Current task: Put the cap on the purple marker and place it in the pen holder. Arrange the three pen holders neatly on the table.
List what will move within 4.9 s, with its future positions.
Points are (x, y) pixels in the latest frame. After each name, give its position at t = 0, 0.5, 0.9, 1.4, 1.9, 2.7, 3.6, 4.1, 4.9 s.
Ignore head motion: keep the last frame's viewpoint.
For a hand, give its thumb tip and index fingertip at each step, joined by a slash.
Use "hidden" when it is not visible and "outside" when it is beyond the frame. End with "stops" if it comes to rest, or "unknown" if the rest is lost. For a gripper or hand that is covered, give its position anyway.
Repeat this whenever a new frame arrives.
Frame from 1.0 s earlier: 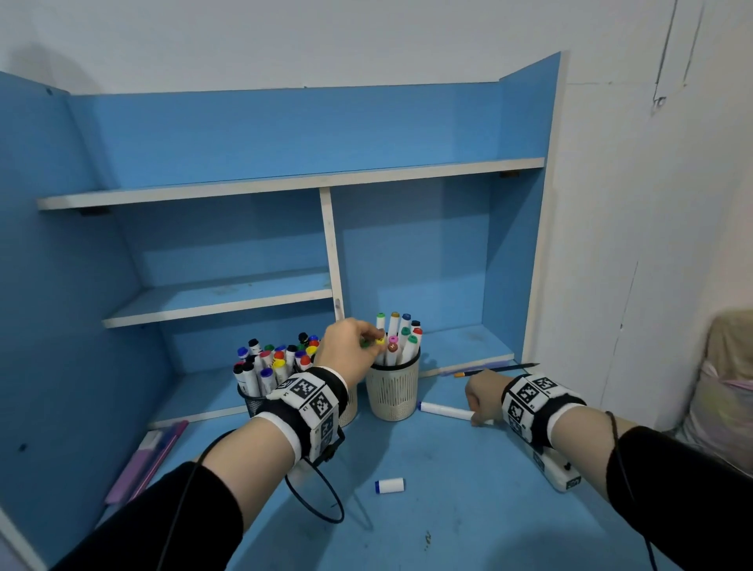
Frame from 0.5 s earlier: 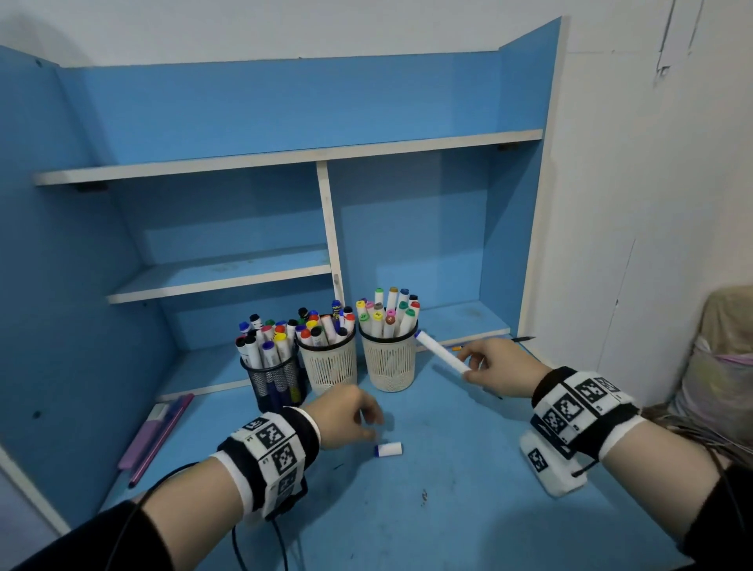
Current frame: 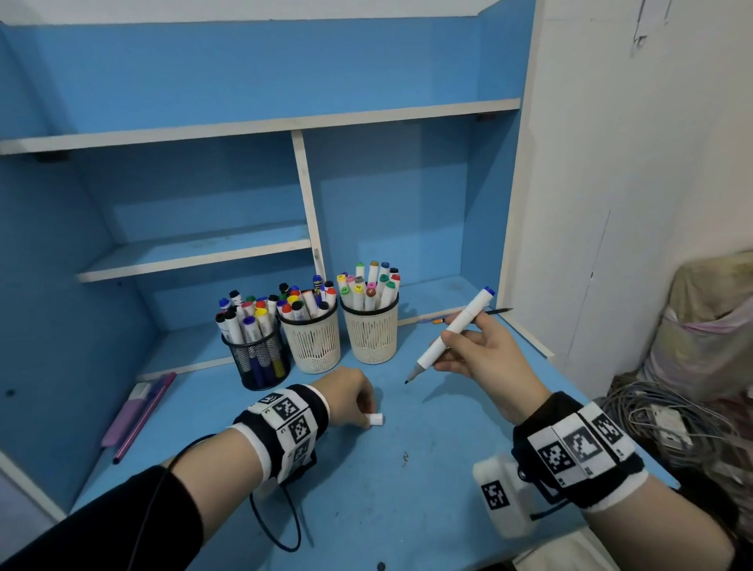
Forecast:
white marker with purple end: (451, 334) (456, 350) (443, 354) (444, 354) (416, 341) (388, 250) (370, 286) (368, 293) (368, 293)
small white and purple marker cap: (374, 419) (366, 387) (361, 381) (372, 364) (351, 367) hidden hidden hidden hidden
black mesh pen holder with markers: (258, 356) (258, 356) (258, 356) (258, 356) (258, 356) (258, 356) (252, 358) (248, 362) (203, 458)
left hand: (375, 423)/(371, 415) (371, 400)/(367, 384) (372, 391)/(367, 377) (384, 374)/(386, 355) (362, 376)/(359, 360) (257, 346)/(220, 335) (260, 351)/(226, 333) (268, 343)/(223, 330) (223, 452)/(184, 407)
right hand: (444, 333)/(440, 323) (449, 345)/(458, 338) (432, 349)/(444, 345) (438, 351)/(440, 341) (401, 339)/(416, 333) (388, 250)/(394, 203) (365, 278)/(354, 260) (318, 330)/(334, 302) (274, 325)/(326, 298)

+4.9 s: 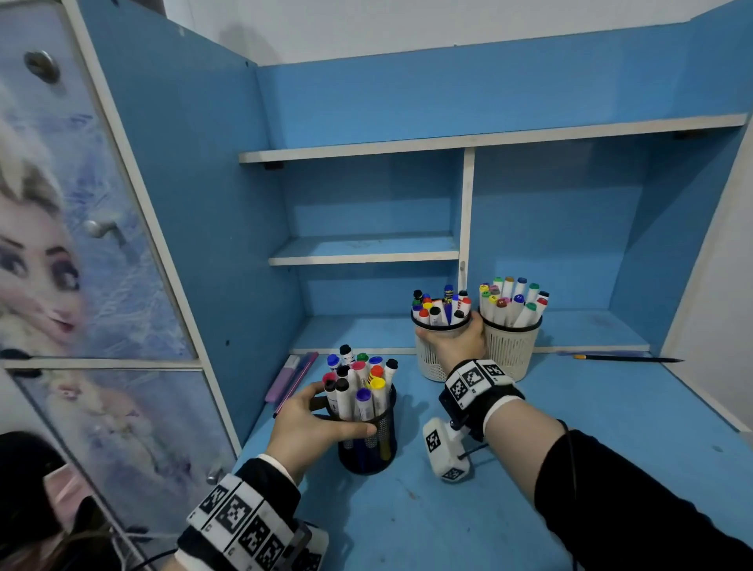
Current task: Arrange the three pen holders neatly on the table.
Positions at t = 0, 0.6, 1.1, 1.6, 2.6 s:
black mesh pen holder with markers: (365, 436) (380, 453) (403, 470) stops
white slotted pen holder with bold-colored markers: (438, 348) (452, 420) (477, 471) (473, 461) (473, 461)
white slotted pen holder with pastel markers: (511, 348) (511, 348) (511, 348) (511, 348) (518, 368)
left hand: (372, 435)/(338, 385) (386, 443)/(348, 386) (407, 460)/(363, 394) stops
right hand: (415, 328)/(463, 311) (434, 405)/(478, 356) (462, 461)/(500, 390) (537, 427)/(530, 370) (491, 346)/(527, 332)

